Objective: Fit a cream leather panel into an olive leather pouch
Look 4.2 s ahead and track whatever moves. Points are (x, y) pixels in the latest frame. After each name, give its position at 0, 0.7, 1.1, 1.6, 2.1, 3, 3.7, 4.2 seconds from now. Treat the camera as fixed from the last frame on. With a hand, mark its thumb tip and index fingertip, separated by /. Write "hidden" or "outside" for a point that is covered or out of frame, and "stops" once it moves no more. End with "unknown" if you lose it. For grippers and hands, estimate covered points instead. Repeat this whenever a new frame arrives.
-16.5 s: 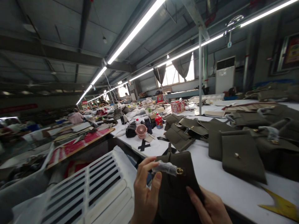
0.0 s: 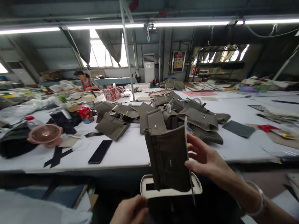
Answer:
olive leather pouch: (171, 205) (170, 198) (170, 201) (158, 205) (155, 204) (154, 208) (152, 202) (146, 203)
cream leather panel with olive divider: (182, 159) (171, 161) (178, 172) (170, 179) (166, 180) (170, 183) stops
left hand: (146, 204)/(147, 192) (147, 173)/(142, 166) (152, 184)/(154, 173) (139, 183)/(149, 179) (140, 183)/(147, 176) (138, 186)/(147, 181) (139, 186)/(146, 180) (138, 187)/(145, 182)
right hand: (185, 162)/(181, 136) (178, 175)/(173, 143) (182, 180)/(168, 159) (174, 193)/(161, 180) (168, 193)/(159, 182) (155, 187)/(155, 183) (155, 187)/(146, 186) (148, 191)/(144, 190)

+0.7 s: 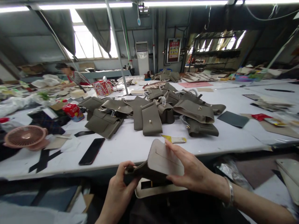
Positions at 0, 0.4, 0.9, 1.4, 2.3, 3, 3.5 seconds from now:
olive leather pouch: (164, 204) (165, 201) (152, 206) (149, 205) (149, 208) (147, 202) (140, 204)
cream leather panel with olive divider: (164, 161) (173, 169) (165, 178) (161, 179) (165, 181) stops
left hand: (139, 175)/(133, 168) (146, 183)/(148, 172) (133, 182)/(144, 176) (134, 182)/(142, 173) (133, 185)/(143, 178) (133, 185)/(141, 178) (132, 186)/(140, 179)
right hand: (173, 175)/(166, 141) (177, 178)/(162, 157) (169, 192)/(155, 179) (163, 192)/(153, 181) (150, 185)/(150, 182) (149, 186)/(140, 186) (142, 192)/(137, 190)

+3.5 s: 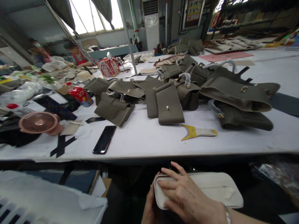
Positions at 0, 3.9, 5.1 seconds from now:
olive leather pouch: (166, 217) (199, 170) (188, 171)
cream leather panel with olive divider: (197, 191) (205, 185) (195, 182)
left hand: (152, 186)/(159, 177) (229, 199)/(244, 194) (229, 188)/(237, 189)
right hand: (167, 202)/(160, 198) (217, 164)/(206, 170) (243, 183)/(224, 184)

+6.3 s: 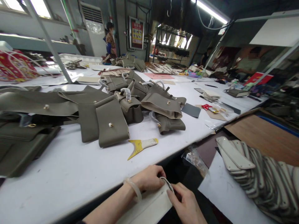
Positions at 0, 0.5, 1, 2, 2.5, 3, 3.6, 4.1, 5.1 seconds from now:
olive leather pouch: (164, 217) (144, 195) (148, 203) (165, 214) (168, 215) (172, 215) (170, 219) outside (152, 181)
cream leather panel with olive divider: (145, 210) (142, 216) (143, 218) (151, 205) (152, 205) (153, 203) (153, 208) (145, 213) (155, 201)
left hand: (162, 183)/(166, 181) (138, 206)/(145, 188) (139, 207)/(144, 191) (161, 180)/(167, 182) (162, 182)/(170, 182) (162, 181)/(169, 182) (160, 183)/(168, 184) (143, 196)/(150, 176) (148, 192)/(153, 183)
right hand: (168, 188)/(165, 187) (154, 188)/(150, 188) (149, 179)/(150, 185) (172, 187)/(170, 198) (172, 188)/(168, 197) (172, 181)/(163, 186) (166, 184)/(160, 192) (165, 186)/(161, 175) unknown

